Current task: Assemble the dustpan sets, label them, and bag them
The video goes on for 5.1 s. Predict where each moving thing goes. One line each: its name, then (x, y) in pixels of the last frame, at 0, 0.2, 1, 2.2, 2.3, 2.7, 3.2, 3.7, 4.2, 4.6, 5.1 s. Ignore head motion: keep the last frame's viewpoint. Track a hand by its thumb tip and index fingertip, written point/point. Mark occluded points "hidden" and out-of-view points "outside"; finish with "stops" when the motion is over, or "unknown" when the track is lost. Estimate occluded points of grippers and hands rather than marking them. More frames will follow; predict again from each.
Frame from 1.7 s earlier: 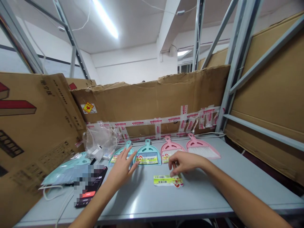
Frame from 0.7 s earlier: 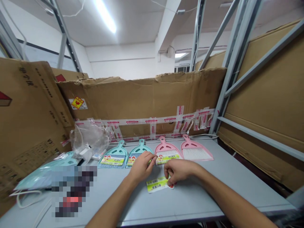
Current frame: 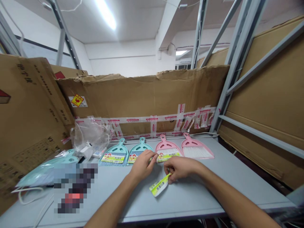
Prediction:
yellow-green label card: (161, 186) (157, 178) (162, 147) (214, 158) (215, 158) (213, 155) (209, 150) (210, 149) (201, 153) stops
left hand: (157, 156)/(159, 160) (156, 153)/(158, 159) (160, 160)/(157, 161) (191, 164)/(192, 161) (191, 164)/(192, 160) (189, 160)/(190, 159) (190, 158)/(188, 156) (189, 159)/(189, 151) (151, 149)/(152, 147) (133, 141)/(130, 136) (100, 141)/(100, 138)
right hand: (171, 185)/(169, 177) (166, 180)/(166, 172) (165, 147)/(164, 137) (211, 162)/(204, 160) (211, 161)/(204, 159) (211, 159)/(203, 156) (204, 156)/(201, 150) (205, 154)/(202, 149) (184, 137)/(182, 139) (173, 142)/(172, 143) (176, 143)/(174, 145)

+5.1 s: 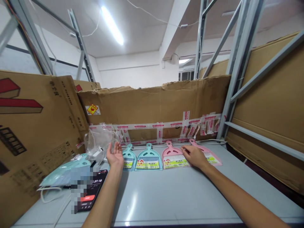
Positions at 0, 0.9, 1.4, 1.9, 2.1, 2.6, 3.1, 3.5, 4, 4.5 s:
yellow-green label card: (210, 160) (210, 160) (210, 160) (210, 160) (210, 160) (207, 155) (204, 156) (203, 171) (209, 172) (205, 178)
pink dustpan and brush set: (207, 155) (207, 155) (207, 155) (207, 155) (207, 155) (206, 152) (204, 159) (200, 175) (204, 176) (197, 181)
clear plastic bag: (109, 136) (172, 140) (171, 147) (158, 161) (158, 161) (156, 165) (161, 171) (161, 172) (164, 177) (169, 190)
left hand: (111, 146)/(111, 143) (159, 167)/(161, 157) (152, 154)/(155, 147) (154, 153)/(150, 151) (152, 153)/(149, 150) (152, 152)/(148, 151) (156, 155)/(153, 154) (156, 154)/(155, 154) (159, 157)/(158, 156) (168, 169)/(169, 166)
right hand: (182, 149)/(181, 151) (177, 148)/(180, 135) (179, 147)/(181, 145) (184, 147)/(179, 138) (202, 146)/(201, 143) (208, 146)/(209, 148) (201, 148)/(200, 151) (191, 160)/(190, 163) (194, 162)/(193, 164) (186, 166)/(187, 165)

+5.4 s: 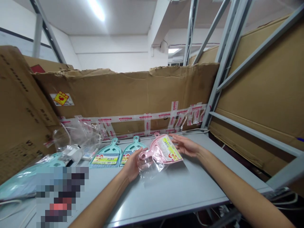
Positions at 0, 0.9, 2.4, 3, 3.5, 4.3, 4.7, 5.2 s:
yellow-green label card: (171, 149) (169, 148) (173, 144) (169, 141) (169, 141) (172, 146) (170, 145) (181, 173)
pink dustpan and brush set: (163, 151) (160, 151) (165, 149) (163, 147) (163, 146) (164, 149) (162, 147) (170, 170)
clear plastic bag: (152, 163) (156, 160) (163, 158) (164, 151) (165, 149) (166, 148) (165, 147) (174, 171)
left hand: (144, 148)/(147, 148) (138, 146)/(146, 145) (146, 168)/(147, 141) (146, 167)/(145, 140) (147, 167)/(145, 140) (146, 164)/(147, 144) (143, 161)/(145, 143) (143, 166)/(151, 150)
right hand: (172, 138)/(167, 135) (171, 136)/(166, 136) (171, 139)/(174, 143) (173, 139)/(174, 142) (176, 135)/(176, 138) (172, 136)/(171, 139) (172, 137)/(170, 139) (175, 132)/(172, 137)

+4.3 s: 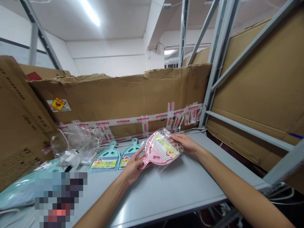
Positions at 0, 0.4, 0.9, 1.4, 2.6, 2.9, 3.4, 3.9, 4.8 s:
yellow-green label card: (167, 148) (165, 146) (177, 173) (183, 193) (199, 159) (203, 151) stops
pink dustpan and brush set: (160, 151) (158, 149) (166, 171) (173, 187) (195, 151) (199, 144) stops
clear plastic bag: (162, 149) (161, 148) (172, 172) (176, 190) (197, 156) (202, 149) stops
clear plastic bag: hidden hidden hidden hidden hidden hidden (84, 139) (83, 140) (159, 167)
left hand: (145, 166)/(145, 146) (142, 163)/(144, 145) (142, 168)/(149, 151) (149, 163)/(155, 154) (136, 149)/(139, 145) (112, 143)/(112, 140) (85, 149)/(85, 146) (86, 150)/(85, 147) (133, 151)/(138, 148)
right hand: (170, 137)/(169, 140) (170, 138)/(168, 140) (172, 133)/(170, 138) (171, 162)/(161, 154) unknown

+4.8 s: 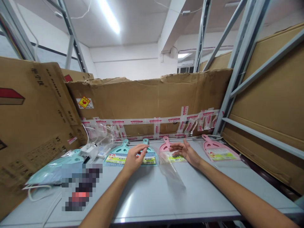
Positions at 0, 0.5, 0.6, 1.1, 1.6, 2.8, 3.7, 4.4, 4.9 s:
pink dustpan and brush set: (170, 151) (170, 151) (170, 151) (170, 151) (170, 151) (172, 153) (181, 164) (179, 168) (170, 155)
clear plastic bag: (170, 168) (166, 173) (165, 173) (156, 174) (153, 160) (140, 144) (152, 155) (154, 169) (151, 158)
left hand: (146, 149)/(150, 148) (150, 151)/(154, 146) (153, 154)/(154, 145) (151, 150)/(148, 143) (147, 153)/(139, 139) (137, 144)/(134, 142) (145, 148)/(141, 140) (157, 160)/(156, 155) (150, 152)/(149, 149)
right hand: (184, 139)/(171, 146) (169, 155)/(167, 146) (168, 157)/(166, 147) (168, 159)/(165, 153) (169, 152)/(167, 149) (181, 147)/(179, 148) (180, 148)/(180, 150) (175, 149)/(175, 149) (181, 145)/(177, 147)

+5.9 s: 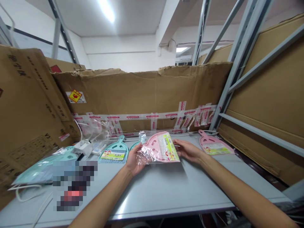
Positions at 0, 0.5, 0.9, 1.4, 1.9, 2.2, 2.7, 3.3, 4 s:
pink dustpan and brush set: (161, 148) (163, 149) (160, 147) (158, 144) (160, 150) (161, 148) (162, 156) (174, 155) (187, 146)
clear plastic bag: (152, 149) (158, 150) (160, 147) (161, 144) (164, 150) (164, 149) (166, 157) (179, 160) (190, 150)
left hand: (142, 143)/(148, 142) (144, 141)/(150, 140) (141, 139)/(148, 138) (138, 139)/(143, 136) (141, 141)/(147, 139) (140, 141)/(148, 141) (143, 142)/(150, 142) (142, 140)/(150, 142) (141, 140)/(145, 141)
right hand: (173, 140)/(170, 143) (176, 137)/(176, 145) (176, 137)/(175, 141) (175, 146)/(171, 138) (175, 146)/(171, 134) (176, 145)/(172, 133) (182, 133)/(179, 128) (179, 144)/(176, 137) (198, 139)/(197, 135)

